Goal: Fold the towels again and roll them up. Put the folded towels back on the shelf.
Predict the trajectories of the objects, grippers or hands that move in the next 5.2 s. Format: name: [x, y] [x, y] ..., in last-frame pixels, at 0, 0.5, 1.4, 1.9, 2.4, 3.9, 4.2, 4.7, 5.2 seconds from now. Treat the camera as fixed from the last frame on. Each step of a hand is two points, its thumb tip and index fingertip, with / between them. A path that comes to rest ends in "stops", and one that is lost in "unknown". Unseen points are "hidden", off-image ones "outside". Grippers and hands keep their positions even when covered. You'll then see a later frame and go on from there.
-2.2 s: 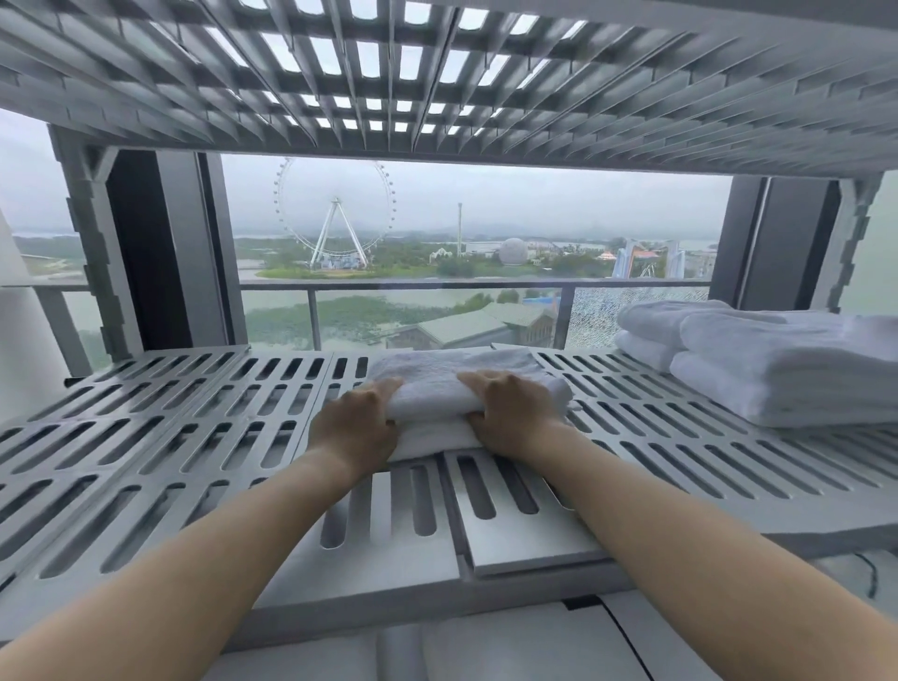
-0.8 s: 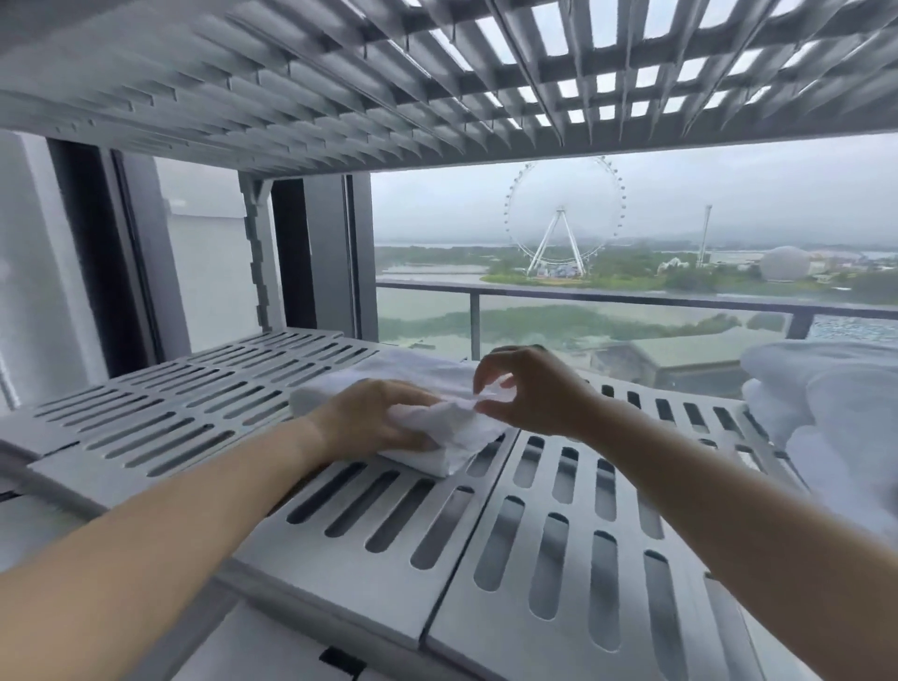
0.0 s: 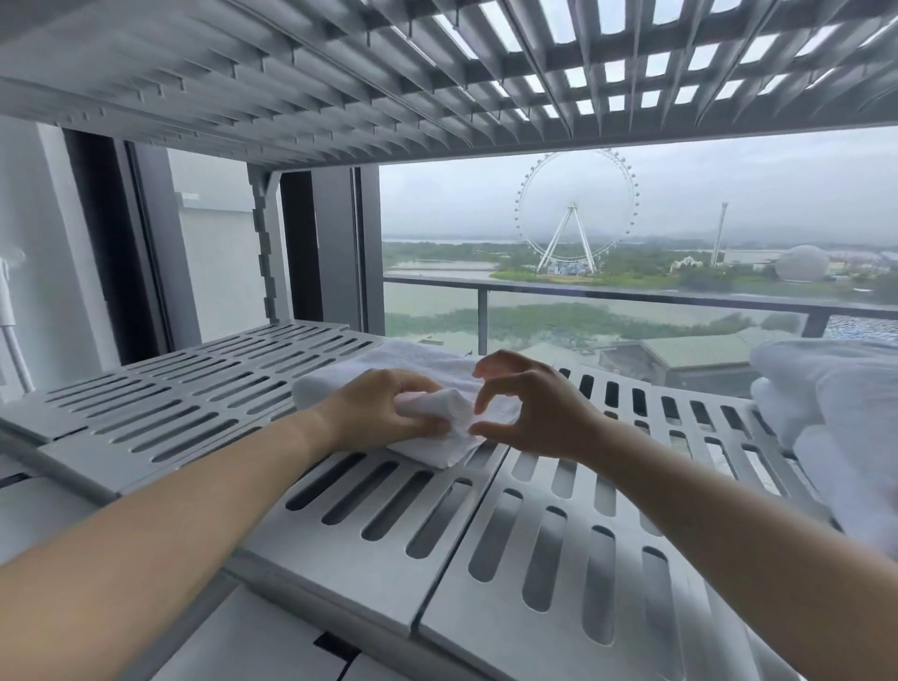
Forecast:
white folded towel: [432, 395] [436, 393] [433, 394] [437, 388] [420, 396] [392, 392] [384, 390] [390, 392] [383, 388]
left hand: [450, 429]/[458, 404] [447, 401]/[435, 415] [443, 368]/[439, 364] [435, 396]/[440, 371] [386, 398]/[404, 372] [319, 376]/[342, 370] [332, 390]/[340, 374] [331, 386]/[347, 371] [311, 386]/[331, 365]
right hand: [470, 431]/[475, 418] [475, 422]/[478, 423] [453, 409]/[458, 404] [447, 397]/[460, 377] [476, 402]/[456, 368] [410, 434]/[425, 415] [398, 439]/[414, 414] [437, 440]/[420, 402] [388, 425]/[403, 407]

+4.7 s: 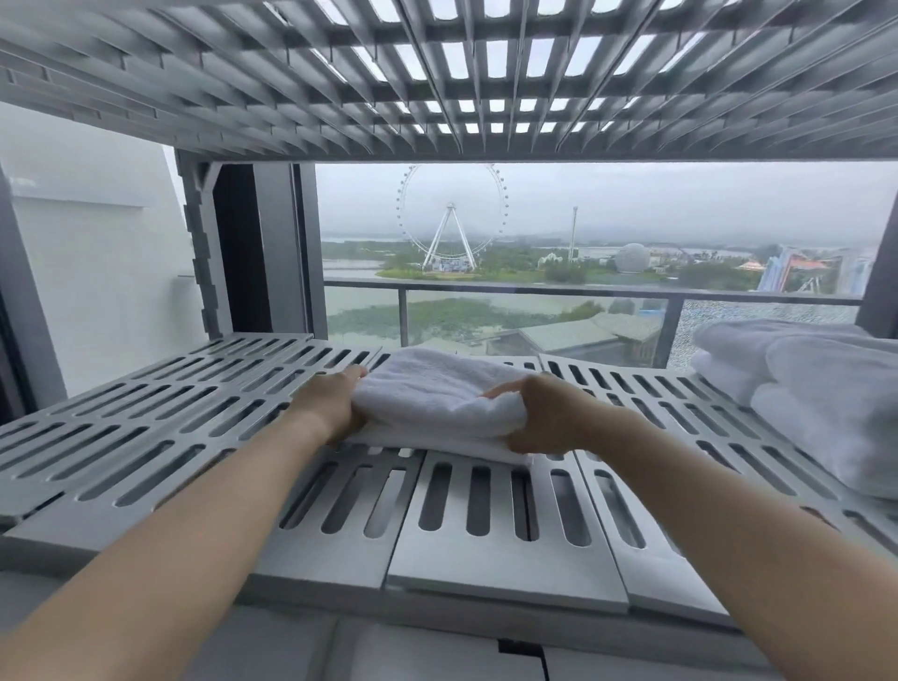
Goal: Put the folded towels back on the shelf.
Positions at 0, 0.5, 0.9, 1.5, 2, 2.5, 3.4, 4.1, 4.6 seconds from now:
white folded towel: [438, 399] [434, 395] [420, 398] [414, 400] [402, 379] [423, 398] [426, 412] [427, 398] [432, 401]
left hand: [361, 400]/[372, 382] [343, 403]/[357, 378] [338, 409]/[367, 372] [340, 397]/[355, 375] [376, 391]/[394, 376] [381, 403]/[389, 403] [416, 386]/[424, 370] [384, 448]/[419, 389] [385, 433]/[413, 392]
right hand: [512, 438]/[480, 404] [461, 431]/[467, 412] [477, 420]/[468, 403] [457, 413]/[452, 396] [398, 386]/[413, 391] [449, 388]/[459, 378] [424, 382]/[445, 368] [454, 454]/[449, 388] [459, 431]/[453, 385]

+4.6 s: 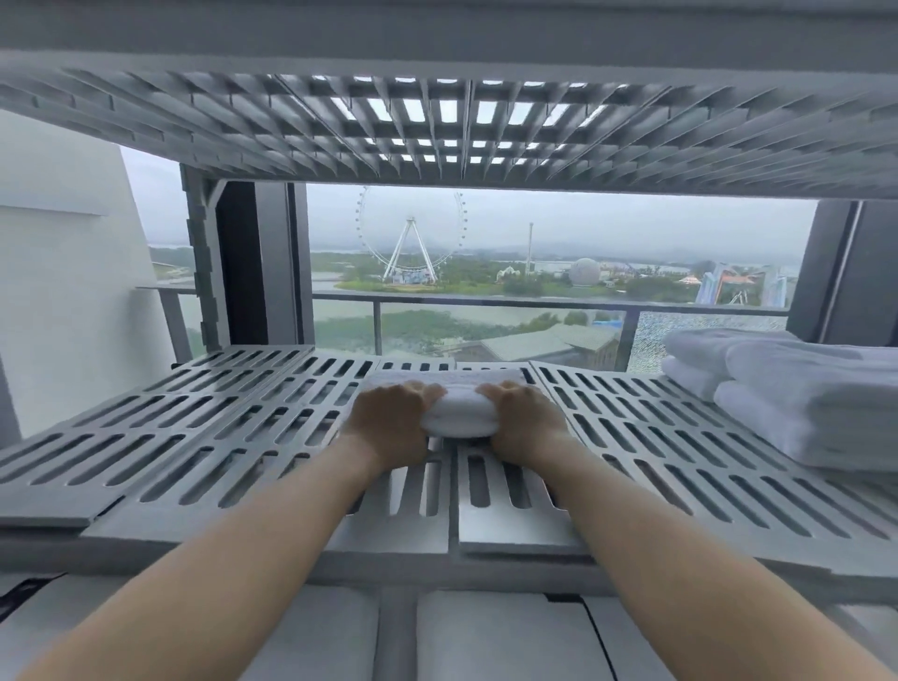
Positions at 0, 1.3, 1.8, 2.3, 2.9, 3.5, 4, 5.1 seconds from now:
white folded towel: [460, 402] outside outside outside outside outside outside outside
left hand: [423, 430]/[443, 394] outside outside outside outside outside outside outside
right hand: [485, 427]/[475, 387] outside outside outside outside outside outside outside

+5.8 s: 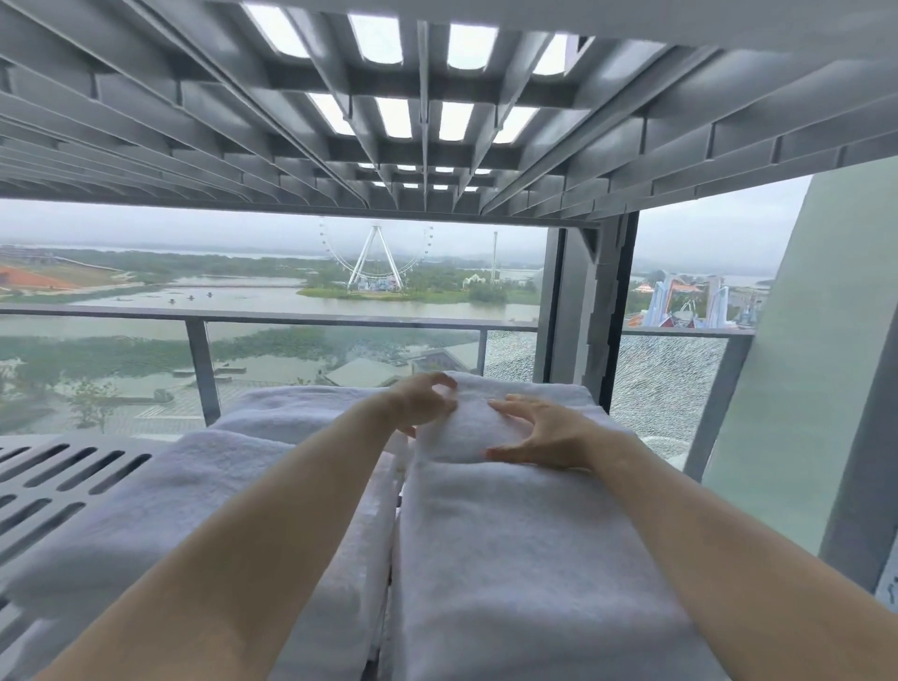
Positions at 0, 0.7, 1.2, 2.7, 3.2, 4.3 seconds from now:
white folded towel: [484, 418] [473, 416] [492, 410] stops
left hand: [456, 399]/[460, 386] [430, 386]/[437, 377] [491, 428]/[491, 386] [486, 427]/[505, 415] [489, 495]/[490, 460] [505, 497]/[486, 430]
right hand: [484, 456]/[488, 400] [491, 454]/[465, 392] [473, 449]/[474, 394] [500, 427]/[495, 432] [540, 469]/[536, 471] [545, 456]/[536, 423]

